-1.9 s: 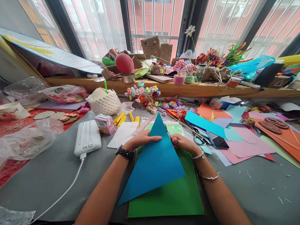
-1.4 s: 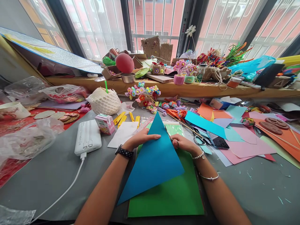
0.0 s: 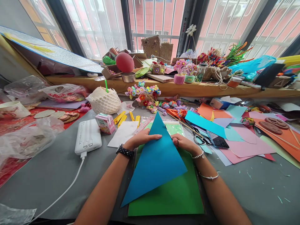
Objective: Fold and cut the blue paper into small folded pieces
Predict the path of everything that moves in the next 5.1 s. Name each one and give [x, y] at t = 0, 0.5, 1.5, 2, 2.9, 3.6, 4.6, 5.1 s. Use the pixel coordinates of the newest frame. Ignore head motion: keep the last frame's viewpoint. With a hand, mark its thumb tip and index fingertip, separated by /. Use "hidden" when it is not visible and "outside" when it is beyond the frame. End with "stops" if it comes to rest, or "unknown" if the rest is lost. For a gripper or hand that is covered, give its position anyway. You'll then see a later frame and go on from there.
right hand: [175, 140]/[176, 146] [174, 139]/[175, 146] [174, 139]/[175, 144] [176, 138]/[176, 143] [174, 141]/[174, 146] [171, 139]/[174, 145] [171, 141]/[168, 147] [171, 141]/[165, 149]

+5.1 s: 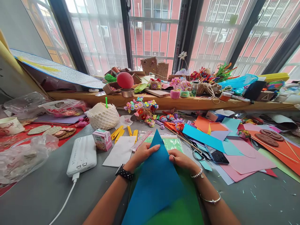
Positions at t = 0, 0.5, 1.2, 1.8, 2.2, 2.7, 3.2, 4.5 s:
blue paper sheet: [154, 182] [154, 183] [154, 184] [154, 182] [154, 182] [153, 186] [152, 182] [150, 188]
small metal scissors: [170, 156] [169, 156] [170, 156] [169, 154] [169, 154] [168, 149] [169, 155] [166, 151]
right hand: [170, 158]/[164, 166] [170, 156]/[167, 163] [169, 156]/[168, 163] [169, 156]/[166, 163] [169, 156]/[166, 164] [173, 153]/[172, 159] [169, 159]/[167, 165] [169, 157]/[172, 165]

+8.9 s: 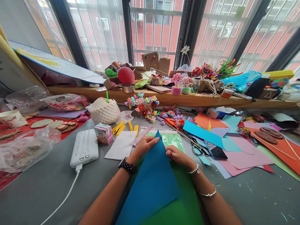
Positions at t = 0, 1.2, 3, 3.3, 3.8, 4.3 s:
blue paper sheet: [152, 182] [153, 183] hidden [148, 158] [156, 139] [165, 125]
small metal scissors: [166, 150] [166, 149] [178, 136] [175, 138] [176, 141] [176, 141]
right hand: [168, 152]/[168, 159] [167, 150]/[168, 158] [174, 139]/[176, 138] [174, 137]/[174, 137] [172, 136]/[173, 139] [177, 132]/[178, 134]

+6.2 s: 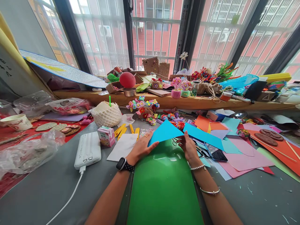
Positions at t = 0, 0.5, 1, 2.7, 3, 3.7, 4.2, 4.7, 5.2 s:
blue paper sheet: [165, 131] [167, 130] [170, 128] [160, 135] [162, 136] [162, 139] [164, 138] [170, 132] [170, 131]
right hand: [184, 131]/[180, 137] [182, 131]/[178, 136] [186, 131]/[176, 136] [180, 137]/[179, 136] [179, 138]/[180, 134] [177, 138]/[175, 132] [177, 137]/[176, 133] [183, 135]/[185, 130] [184, 134]/[186, 130]

